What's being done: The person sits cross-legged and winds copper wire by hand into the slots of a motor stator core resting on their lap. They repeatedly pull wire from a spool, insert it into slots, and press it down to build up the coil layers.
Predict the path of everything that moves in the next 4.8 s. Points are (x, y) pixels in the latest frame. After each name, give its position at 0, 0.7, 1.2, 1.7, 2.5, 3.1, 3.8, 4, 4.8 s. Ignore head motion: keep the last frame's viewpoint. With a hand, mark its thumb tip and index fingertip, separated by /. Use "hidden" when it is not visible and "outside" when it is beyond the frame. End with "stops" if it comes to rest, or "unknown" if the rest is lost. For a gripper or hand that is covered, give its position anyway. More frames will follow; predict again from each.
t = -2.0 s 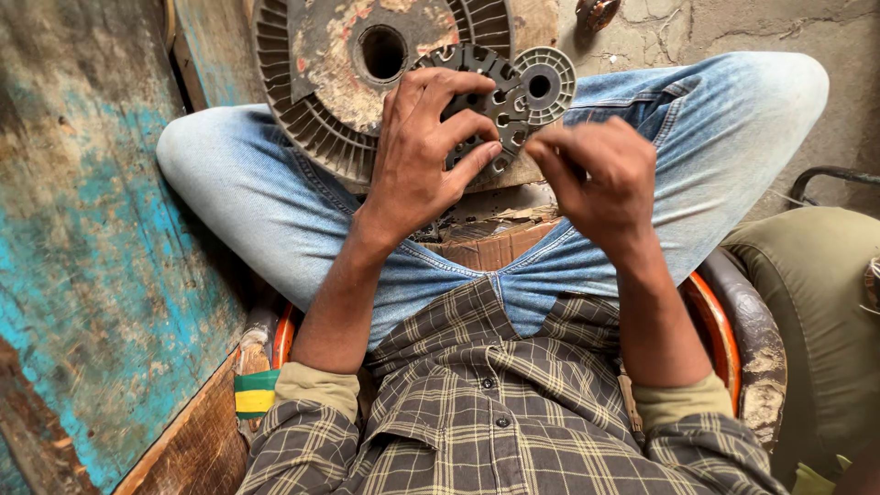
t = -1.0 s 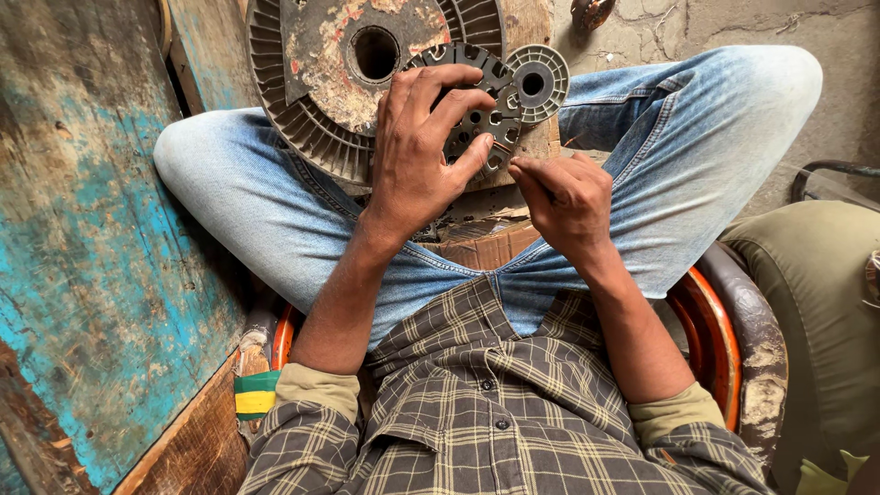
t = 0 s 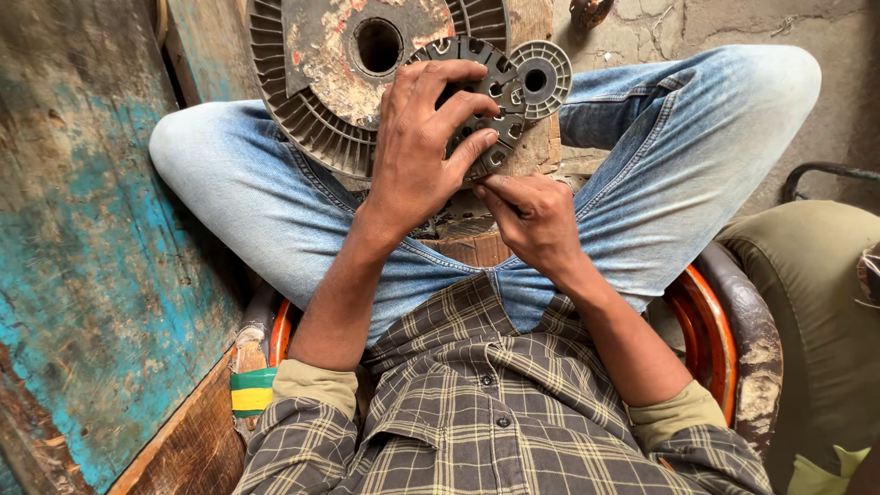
thin copper wire strand: (476, 183) (492, 177) (500, 122) (528, 153) (504, 154) (509, 152) (520, 165) (527, 157) (497, 147)
left hand: (495, 140)/(488, 115) (494, 142)/(485, 115) (493, 143)/(481, 134) (493, 140)/(486, 133) (492, 136)/(482, 124) (492, 139)/(484, 126) (492, 138)/(484, 124) (491, 137)/(483, 124) (484, 128)/(482, 117)
right hand: (481, 193)/(481, 190) (497, 186)/(498, 178) (510, 116)/(521, 113) (552, 169)/(546, 166) (516, 173)/(516, 160) (517, 169)/(513, 157) (539, 182)/(536, 168) (543, 175)/(541, 160) (482, 147)/(475, 148)

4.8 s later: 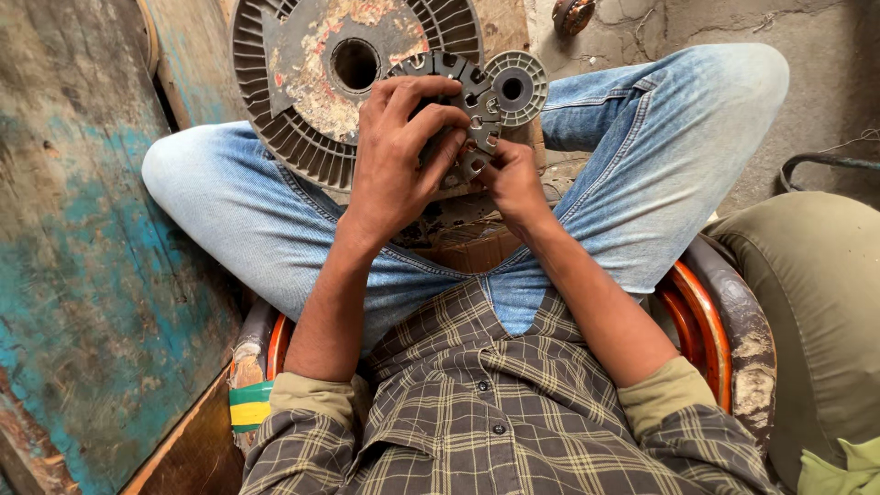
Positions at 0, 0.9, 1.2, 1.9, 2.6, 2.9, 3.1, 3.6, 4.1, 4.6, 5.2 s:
thin copper wire strand: (480, 154) (468, 166) (460, 143) (493, 151) (479, 155) (452, 187) (468, 184) (467, 176) (457, 149) (481, 147) (487, 152)
left hand: (460, 137)/(457, 126) (462, 135)/(459, 124) (455, 153)/(454, 139) (466, 152)/(453, 148) (470, 146)/(461, 134) stops
right hand: (465, 155)/(458, 156) (476, 189)/(471, 178) (469, 141)/(466, 133) (519, 158)/(506, 163) (454, 163)/(448, 172) (459, 197)/(450, 197) (473, 198)/(473, 193) (472, 193)/(480, 186) (461, 148)/(475, 144) (492, 147)/(496, 135) (492, 159)/(491, 149)

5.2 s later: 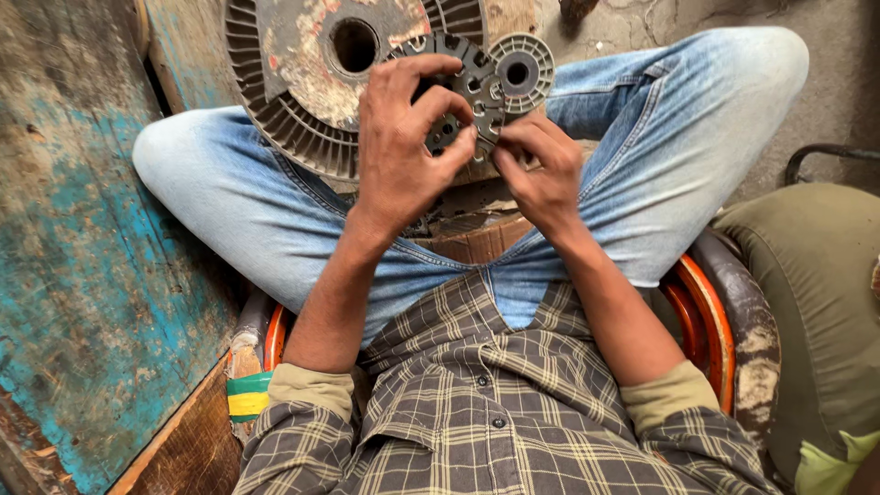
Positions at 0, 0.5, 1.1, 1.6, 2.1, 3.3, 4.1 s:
thin copper wire strand: (490, 140) (476, 143) (468, 147) (490, 121) (489, 140) (488, 138) (475, 152)
right hand: (494, 147)/(494, 137) (466, 175)/(459, 170) (473, 163)/(476, 154) (501, 113)/(501, 110) (496, 151)/(496, 142) (491, 152)/(489, 143) (472, 146)/(470, 142)

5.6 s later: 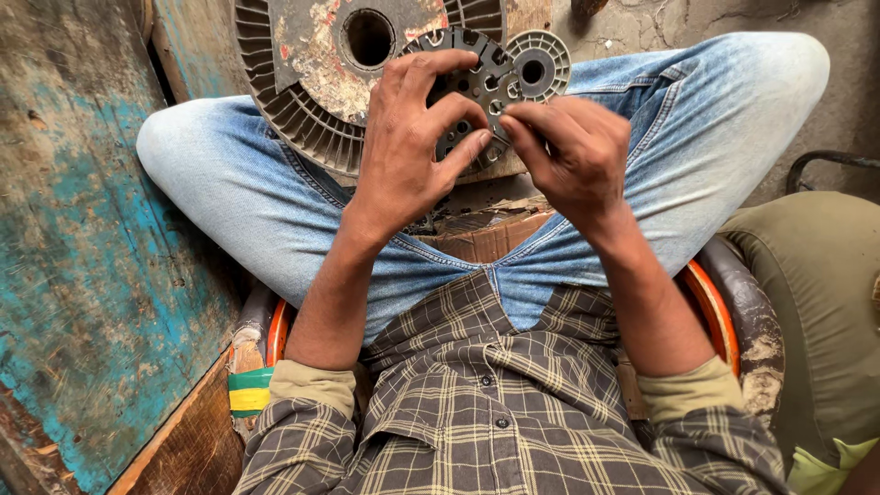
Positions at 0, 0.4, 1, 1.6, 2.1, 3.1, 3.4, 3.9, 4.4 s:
thin copper wire strand: (498, 131) (500, 129) (498, 122) (503, 128) (504, 146) (476, 176) (484, 168) (488, 121) (503, 134)
left hand: (488, 139)/(474, 128) (479, 135)/(473, 126) (476, 150)/(469, 142) (486, 137)/(477, 132) (485, 135)/(480, 125) (489, 130)/(481, 119) (491, 129)/(482, 120) (479, 125)/(480, 105) (488, 134)/(476, 124)
right hand: (505, 119)/(513, 112) (522, 119)/(528, 116) (513, 110)/(521, 105) (517, 118)/(527, 113) (514, 157)/(518, 151) (483, 187)/(482, 179) (489, 187)/(492, 176) (491, 111)/(493, 108) (517, 127)/(521, 121)

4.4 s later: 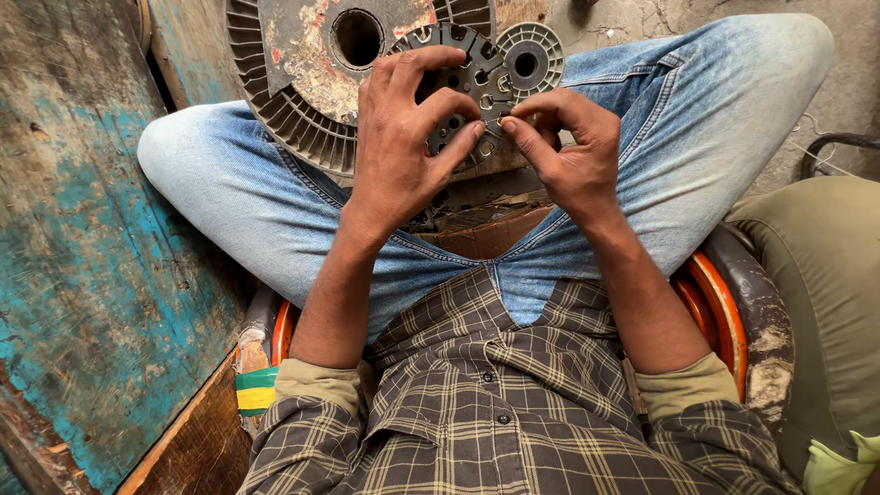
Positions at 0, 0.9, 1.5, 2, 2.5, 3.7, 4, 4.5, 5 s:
thin copper wire strand: (495, 129) (491, 142) (475, 163) (476, 157) (483, 121) (492, 137) (493, 136) (473, 168) (478, 164)
right hand: (509, 122)/(513, 116) (469, 149)/(464, 132) (484, 182)/(487, 174) (484, 168)/(489, 163) (489, 111)/(491, 103) (489, 145)/(478, 135) (476, 164)/(470, 162) (479, 179)/(481, 173) (483, 175)/(488, 168)

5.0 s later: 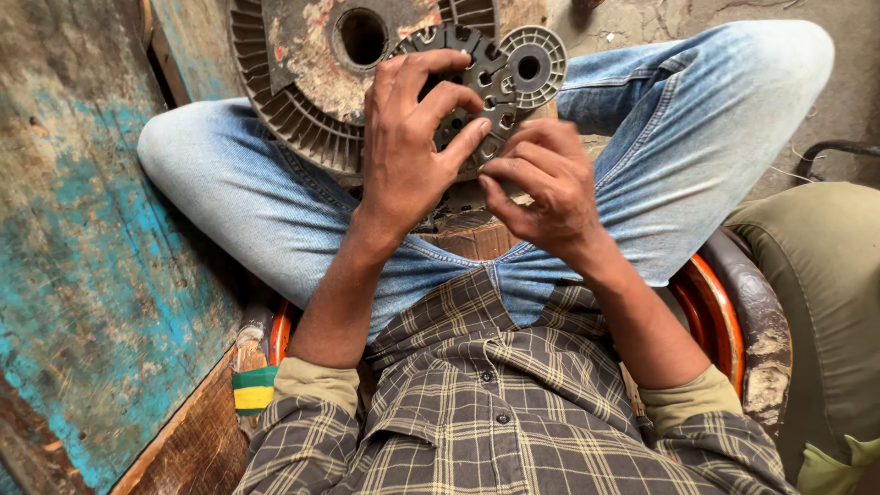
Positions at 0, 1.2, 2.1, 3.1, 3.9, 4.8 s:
grey plastic spool of copper wire: (528, 66) (528, 66) (528, 66) (528, 66) (521, 147) (499, 215)
thin copper wire strand: (478, 165) (498, 116) (539, 49) (537, 197) (467, 229) (465, 209)
right hand: (484, 176)/(488, 169) (507, 115)/(511, 98) (596, 17)/(591, 16) (614, 255)/(603, 210) (510, 338)/(483, 289) (499, 259)/(491, 194)

